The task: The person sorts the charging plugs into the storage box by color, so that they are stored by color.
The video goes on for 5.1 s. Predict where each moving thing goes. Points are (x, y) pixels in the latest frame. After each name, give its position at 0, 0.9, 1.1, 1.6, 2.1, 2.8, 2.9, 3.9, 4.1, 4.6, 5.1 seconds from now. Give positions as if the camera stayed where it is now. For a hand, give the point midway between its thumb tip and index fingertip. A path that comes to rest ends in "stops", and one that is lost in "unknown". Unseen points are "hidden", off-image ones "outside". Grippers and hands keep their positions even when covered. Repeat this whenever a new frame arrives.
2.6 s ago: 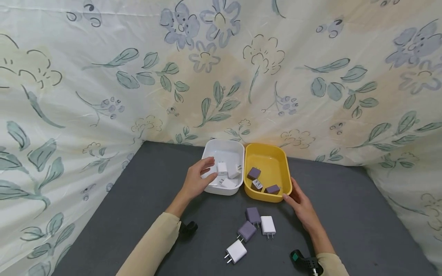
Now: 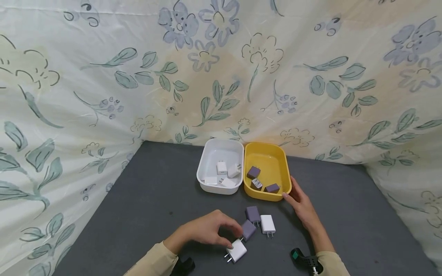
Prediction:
white charging plug: (237, 250) (236, 252) (237, 253) (237, 254) (238, 254) (238, 257) (238, 257) (235, 252) (234, 248) (231, 229) (225, 207)
left hand: (239, 243) (238, 246) (237, 247) (239, 252) (244, 257) (242, 259) (242, 260) (239, 254) (238, 250) (234, 231) (228, 208)

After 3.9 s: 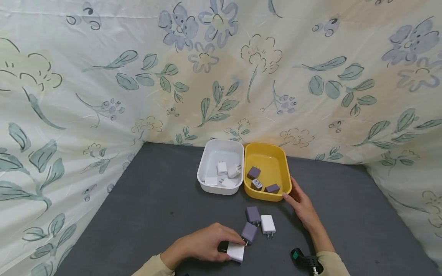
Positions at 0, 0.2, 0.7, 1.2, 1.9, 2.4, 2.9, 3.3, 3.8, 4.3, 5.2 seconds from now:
white charging plug: (235, 251) (234, 247) (231, 228) (225, 206) (217, 179) (212, 168) (212, 165) (211, 165) (216, 171) stops
left hand: (239, 253) (238, 249) (234, 230) (228, 208) (219, 180) (214, 168) (213, 165) (213, 164) (215, 163) (217, 166) (228, 175)

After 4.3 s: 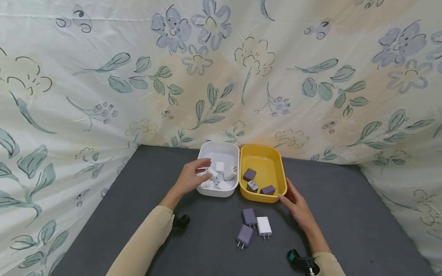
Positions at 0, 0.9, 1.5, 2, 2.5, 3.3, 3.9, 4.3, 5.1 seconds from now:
purple charging plug: (249, 217) (249, 217) (249, 217) (249, 217) (249, 217) (250, 216) (251, 216) (251, 217) (255, 207)
left hand: (213, 168) (223, 177) (232, 186) (242, 197) (250, 207) (254, 213) (254, 215) (254, 215) (257, 205)

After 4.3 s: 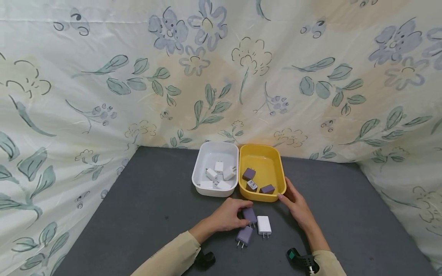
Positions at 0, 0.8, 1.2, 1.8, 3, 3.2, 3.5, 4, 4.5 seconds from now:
purple charging plug: (250, 216) (254, 206) (255, 195) (254, 183) (261, 171) (262, 171) (261, 179) stops
left hand: (253, 214) (256, 205) (257, 194) (256, 181) (264, 169) (264, 169) (264, 167) (264, 167) (262, 176)

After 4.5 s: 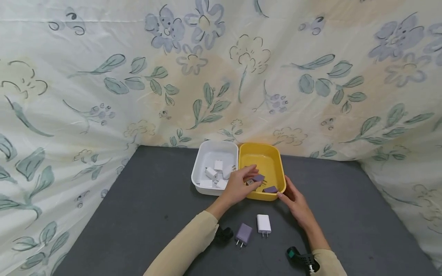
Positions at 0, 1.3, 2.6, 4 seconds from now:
purple charging plug: (244, 233) (244, 233) (244, 233) (246, 196)
left hand: (261, 175) (259, 204) (252, 231) (250, 191)

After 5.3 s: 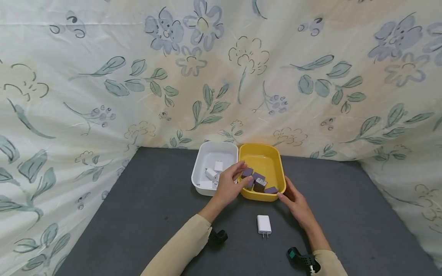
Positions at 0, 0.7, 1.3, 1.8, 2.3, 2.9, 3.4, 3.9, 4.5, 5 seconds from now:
white charging plug: (264, 224) (264, 224) (264, 224) (264, 224) (265, 224) (263, 217) (253, 204) (244, 196) (229, 187) (212, 176)
left hand: (249, 170) (255, 180) (260, 200) (269, 219) (267, 222) (265, 213) (254, 201) (244, 194) (227, 185) (210, 175)

